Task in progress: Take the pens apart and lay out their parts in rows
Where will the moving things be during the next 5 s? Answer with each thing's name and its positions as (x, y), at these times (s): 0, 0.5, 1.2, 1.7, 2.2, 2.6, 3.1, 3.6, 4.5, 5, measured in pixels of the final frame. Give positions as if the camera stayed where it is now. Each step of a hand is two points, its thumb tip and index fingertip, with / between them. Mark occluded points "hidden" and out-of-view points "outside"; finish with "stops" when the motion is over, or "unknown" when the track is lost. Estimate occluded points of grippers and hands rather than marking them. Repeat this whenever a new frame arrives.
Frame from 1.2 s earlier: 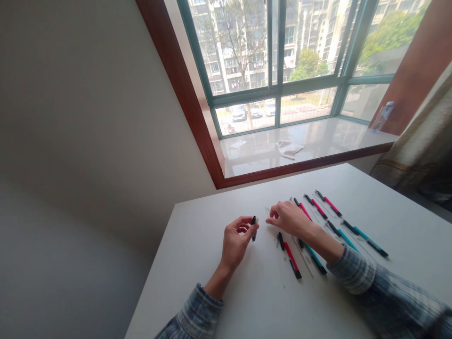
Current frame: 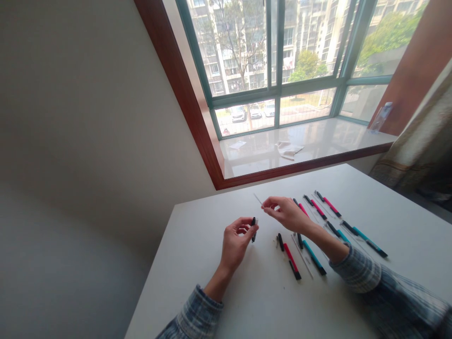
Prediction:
thin ink refill: (262, 204) (261, 205) (256, 214) (259, 214) stops
right hand: (263, 208)/(263, 211) (260, 214)/(258, 214) (270, 208)/(268, 210) (270, 210)/(269, 213) (274, 209)/(269, 209) (271, 197)/(269, 192) (269, 203)/(267, 195) (266, 210)/(263, 202) (260, 219)/(259, 212) (257, 226)/(253, 214)

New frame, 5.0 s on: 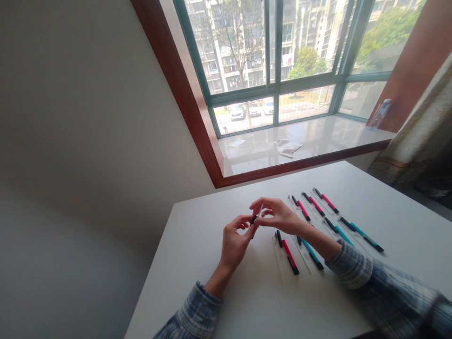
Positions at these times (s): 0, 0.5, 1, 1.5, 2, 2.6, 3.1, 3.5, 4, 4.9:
white pen barrel with black clip: (253, 223) (254, 223) (247, 222) (241, 227) stops
black pen grip section: (254, 219) (273, 189) (270, 191) (270, 195) (267, 194) (263, 199) (258, 209) stops
left hand: (259, 223)/(258, 219) (257, 223)/(256, 222) (250, 220)/(250, 219) stops
right hand: (254, 223)/(250, 211) (278, 187)/(275, 174) (268, 197)/(270, 189) (266, 200)/(264, 188) (267, 197)/(266, 192) (263, 203)/(263, 196) (258, 213)/(259, 206) (256, 217)/(258, 212) stops

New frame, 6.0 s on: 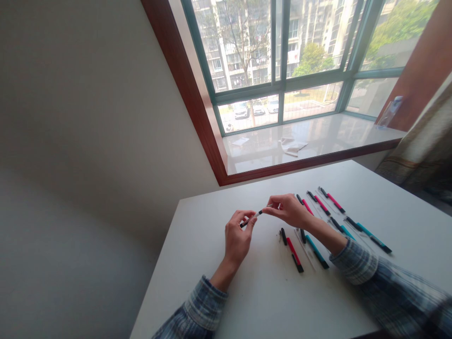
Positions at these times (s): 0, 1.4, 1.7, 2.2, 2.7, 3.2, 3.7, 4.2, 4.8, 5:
white pen barrel with black clip: (248, 221) (275, 210) (279, 209) (276, 206) (254, 208) (227, 215) (222, 220) (217, 205) stops
black pen grip section: (261, 212) (275, 195) (274, 197) (276, 194) (258, 218) (226, 225) (222, 229) hidden hidden hidden
left hand: (255, 217)/(257, 216) (273, 232)/(273, 217) (276, 233)/(277, 221) (270, 228)/(268, 213) (254, 217)/(258, 212) (224, 220)/(229, 220) (217, 224)/(224, 223) (225, 217)/(231, 215) (232, 218)/(239, 215) (233, 218)/(240, 215)
right hand: (262, 212)/(267, 212) (276, 187)/(271, 193) (274, 191)/(269, 196) (276, 186)/(273, 190) (258, 225)/(251, 218) (268, 207)/(261, 206) (273, 200)/(267, 200) (286, 191)/(282, 189) (284, 198)/(280, 194) (284, 199)/(279, 194)

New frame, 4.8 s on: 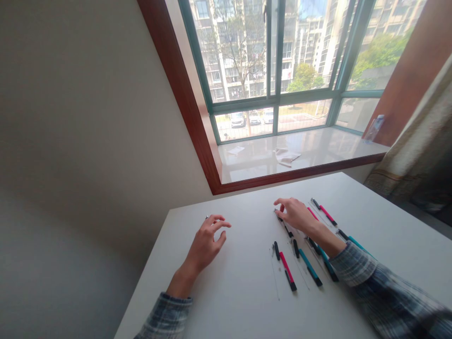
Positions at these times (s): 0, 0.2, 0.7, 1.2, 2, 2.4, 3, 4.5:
black pen grip section: (278, 216) (278, 215) (269, 212) (243, 233) stops
small metal pen tip: hidden hidden hidden hidden (269, 207) (255, 226) (254, 229) (253, 233)
left hand: (224, 231)/(231, 229) (225, 231)/(232, 229) (236, 232)/(239, 223) (246, 235)/(246, 235) stops
right hand: (278, 211)/(274, 206) (278, 211)/(273, 206) (267, 206)/(264, 206) (254, 222)/(254, 220) (270, 207)/(265, 208) (257, 227)/(255, 222) (255, 232)/(254, 227) (254, 234)/(257, 239)

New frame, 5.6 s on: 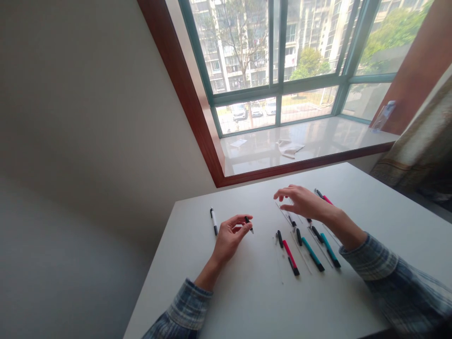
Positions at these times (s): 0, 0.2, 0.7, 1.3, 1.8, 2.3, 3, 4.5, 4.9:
black pen grip section: (247, 221) (248, 223) (249, 224) (249, 221) (253, 220) (253, 223) (249, 222) (256, 228) (255, 227)
white pen barrel with black clip: (292, 220) (292, 220) (291, 217) (284, 209) (259, 229) (258, 232) (252, 230) (258, 234) (258, 233)
left hand: (253, 224)/(253, 220) (254, 225)/(254, 222) (254, 226)/(255, 224) (254, 225)/(252, 223) (259, 225)/(258, 221) (260, 228)/(259, 224) (255, 225)/(253, 224) (260, 231)/(260, 230) (260, 231)/(260, 229)
right hand: (281, 207)/(274, 202) (290, 206)/(282, 201) (287, 209)/(280, 207) (279, 197)/(275, 191) (259, 219)/(257, 212) (256, 223)/(256, 217) (285, 210)/(287, 212) (263, 216)/(260, 217) (262, 221)/(258, 220)

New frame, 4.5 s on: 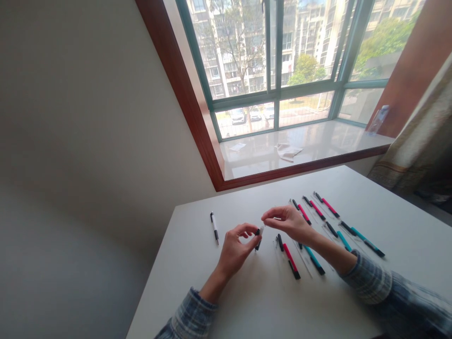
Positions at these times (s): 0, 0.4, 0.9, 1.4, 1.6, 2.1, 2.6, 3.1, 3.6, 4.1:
black pen grip section: (257, 233) (257, 232) (254, 230) (252, 231) (252, 230) (253, 230) (255, 232) (248, 226) (252, 230) (251, 230)
thin ink refill: (282, 218) (282, 218) (282, 218) (282, 218) (281, 217) (275, 216) (267, 209) (243, 217) (256, 223) (260, 220)
left hand: (261, 236)/(261, 234) (262, 236)/(261, 234) (259, 232)/(258, 231) (257, 235)/(256, 231) (258, 234)/(257, 230) (259, 234)/(258, 231) (260, 236)/(260, 232) (255, 230)/(254, 227) (257, 232)/(256, 229) (257, 233)/(257, 229)
right hand: (264, 221)/(261, 222) (263, 226)/(260, 225) (269, 214)/(267, 214) (283, 207)/(283, 208) (283, 217)/(288, 218) (283, 218)/(284, 221) (267, 214)/(266, 215) (276, 205)/(272, 205) (283, 211)/(279, 214) (273, 208)/(270, 208)

